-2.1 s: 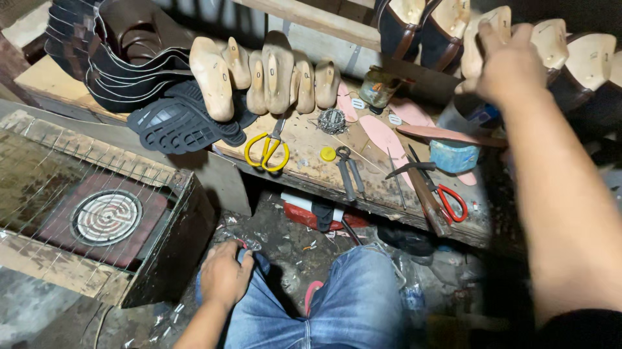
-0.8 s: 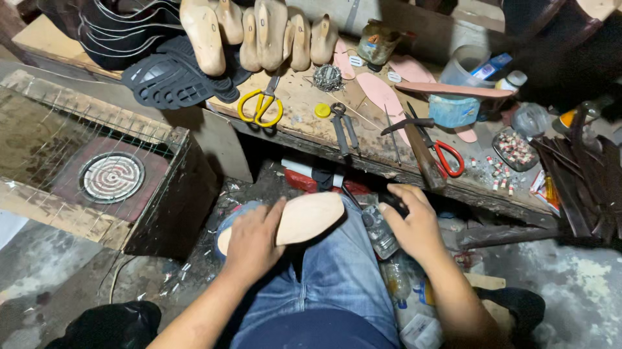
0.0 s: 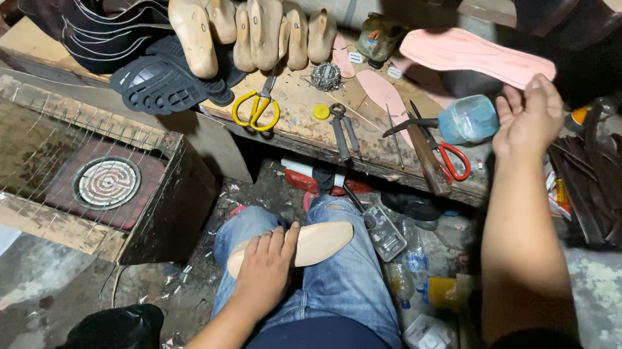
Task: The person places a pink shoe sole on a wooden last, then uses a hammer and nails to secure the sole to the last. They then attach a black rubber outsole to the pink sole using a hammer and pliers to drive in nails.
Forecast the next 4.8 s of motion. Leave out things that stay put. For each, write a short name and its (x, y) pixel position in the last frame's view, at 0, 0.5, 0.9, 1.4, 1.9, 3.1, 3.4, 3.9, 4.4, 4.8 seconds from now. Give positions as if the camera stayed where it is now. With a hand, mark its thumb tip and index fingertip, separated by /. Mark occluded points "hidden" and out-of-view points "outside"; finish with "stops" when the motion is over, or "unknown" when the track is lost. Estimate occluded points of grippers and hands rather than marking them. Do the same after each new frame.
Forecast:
wooden shoe last: (296, 246) (288, 232) (248, 237) (236, 244) (263, 230) (265, 231) (265, 228) (301, 246) (276, 245) (276, 246)
pink insole: (476, 56) (364, 254) (277, 241) (254, 244) (262, 244) (260, 250) (262, 245) (284, 233) (270, 229) (272, 227)
left hand: (287, 262)/(295, 219) (262, 255)/(246, 217) (261, 256)/(253, 219) (258, 262)/(251, 221) (251, 241)/(253, 229) (213, 267)/(220, 246) (216, 261)/(223, 243) (261, 231)/(261, 219) (266, 252)/(261, 215) (268, 252)/(262, 219)
right hand: (536, 72)/(540, 64) (360, 229)/(369, 207) (295, 254)/(279, 216) (274, 261)/(256, 223) (276, 263)/(266, 216) (325, 239)/(325, 227) (335, 232)/(337, 225) (334, 233)/(338, 205) (282, 254)/(280, 221) (284, 254)/(282, 220)

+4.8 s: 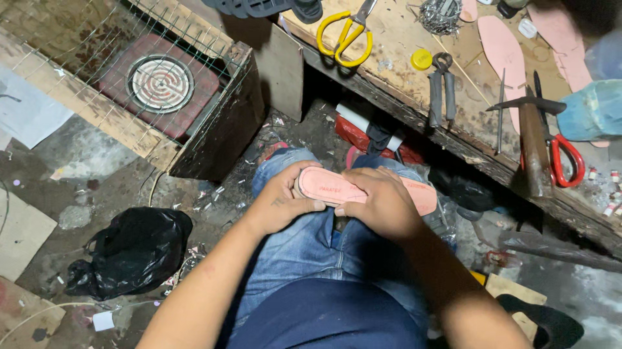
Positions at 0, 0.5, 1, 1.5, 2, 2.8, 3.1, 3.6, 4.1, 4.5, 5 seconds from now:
wooden shoe last: (332, 203) (331, 207) (355, 213) (358, 214) (360, 215) (356, 210) (355, 208) (352, 200) stops
grey-handled pincers: (442, 89) (442, 89) (442, 89) (474, 77) (494, 70) stops
round magnet covered in nails: (440, 15) (440, 15) (440, 15) (440, 15) (440, 15) (440, 15) (440, 15) (430, 7) (438, 12) (439, 13) (434, 18)
right hand: (339, 213)/(345, 176) (340, 217)/(346, 179) (386, 154)/(403, 124) (499, 99)/(507, 90) (409, 111)/(415, 92) (406, 60)/(410, 47) (439, 42)/(447, 26) (436, 26)/(421, 16) (426, 33)/outside (426, 28)/outside (435, 35)/outside

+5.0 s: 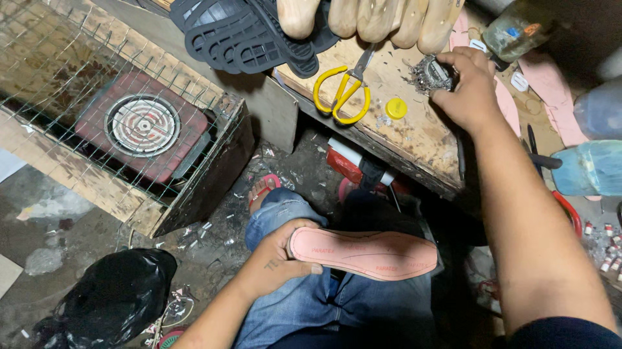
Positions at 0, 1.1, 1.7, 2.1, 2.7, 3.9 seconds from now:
right hand: (435, 91)/(440, 57) (436, 67)/(432, 69) (441, 125)/(438, 112) (453, 113)/(454, 109) (443, 93)/(446, 84) (440, 92)/(445, 70)

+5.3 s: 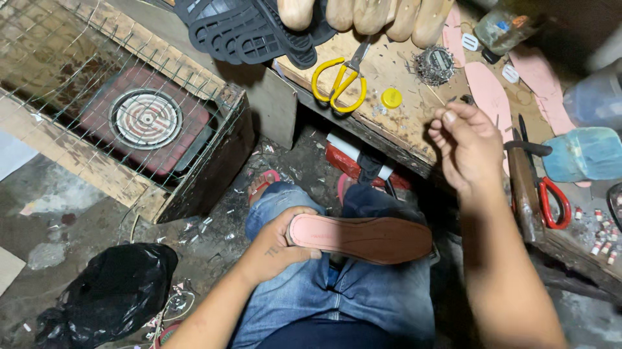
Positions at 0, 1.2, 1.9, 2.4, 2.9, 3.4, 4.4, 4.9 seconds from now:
wooden shoe last: (356, 255) (295, 242) (330, 258) (362, 262) (359, 256) stops
pink insole: (361, 238) (374, 245) (373, 243) (366, 244) (364, 239) stops
right hand: (450, 116)/(451, 109) (322, 237)/(319, 230) (327, 217)/(328, 211) (422, 100)/(428, 95) (424, 77)/(448, 43) (432, 85)/(459, 51) (439, 89)/(447, 55) (441, 88)/(459, 60)

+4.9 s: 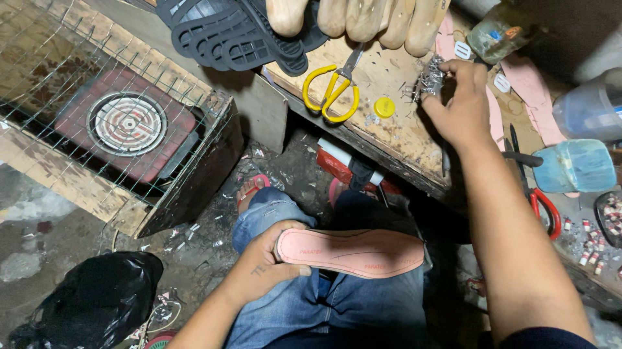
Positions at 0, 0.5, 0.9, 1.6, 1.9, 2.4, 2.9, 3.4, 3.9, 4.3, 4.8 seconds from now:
wooden shoe last: (345, 269) (347, 270) (347, 270) (347, 270) (347, 269) (349, 270) (348, 270) (286, 258) stops
pink insole: (351, 251) (352, 252) (352, 251) (353, 252) (352, 252) (353, 251) (355, 252) (374, 260) stops
round magnet covered in nails: (430, 80) (441, 83) stops
left hand: (307, 272)/(307, 232) (307, 272)/(308, 232) (307, 271)/(308, 231) (308, 271)/(307, 230) (307, 271)/(308, 230) (308, 270)/(308, 229) (310, 271)/(308, 228) (316, 281)/(313, 236) (314, 281)/(311, 236) (313, 278)/(312, 236) (312, 277)/(312, 247)
right hand: (430, 97)/(448, 69) (437, 94)/(462, 81) (442, 90)/(457, 83) (476, 67)/(485, 67) (459, 89)/(472, 75) (464, 97)/(463, 88) (446, 111)/(444, 105) (316, 257)/(311, 248) (302, 251)/(299, 246) (298, 254)/(295, 249) (293, 266)/(290, 261)

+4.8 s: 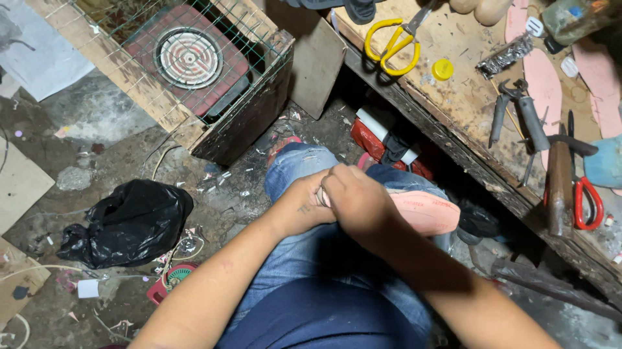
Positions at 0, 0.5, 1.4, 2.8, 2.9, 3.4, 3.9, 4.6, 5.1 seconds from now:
wooden shoe last: (320, 197) (320, 195) (378, 222) (358, 211) (361, 212) (366, 214) (381, 212) (384, 220) (401, 213)
pink insole: (403, 208) (403, 208) (386, 205) (391, 201) (385, 200) (383, 199) (391, 199) (391, 200) (396, 189)
wooden-handled hammer: (560, 180) (560, 180) (560, 172) (376, 200) (396, 204) (405, 209) (353, 195) (520, 173) (558, 171)
left hand: (343, 214)/(347, 188) (342, 213)/(350, 183) (343, 216)/(348, 177) (343, 211)/(353, 169) (343, 210)/(353, 170) (342, 209)/(349, 172) (345, 208)/(353, 174) (336, 206)/(339, 168) (389, 215)/(406, 166)
right hand: (330, 196)/(329, 191) (326, 195)/(331, 191) (528, 199)/(571, 188) (384, 246)/(397, 201) (395, 247)/(412, 200) (399, 249)/(421, 204) (375, 248)/(375, 204) (503, 217)/(533, 188) (534, 199)/(569, 181)

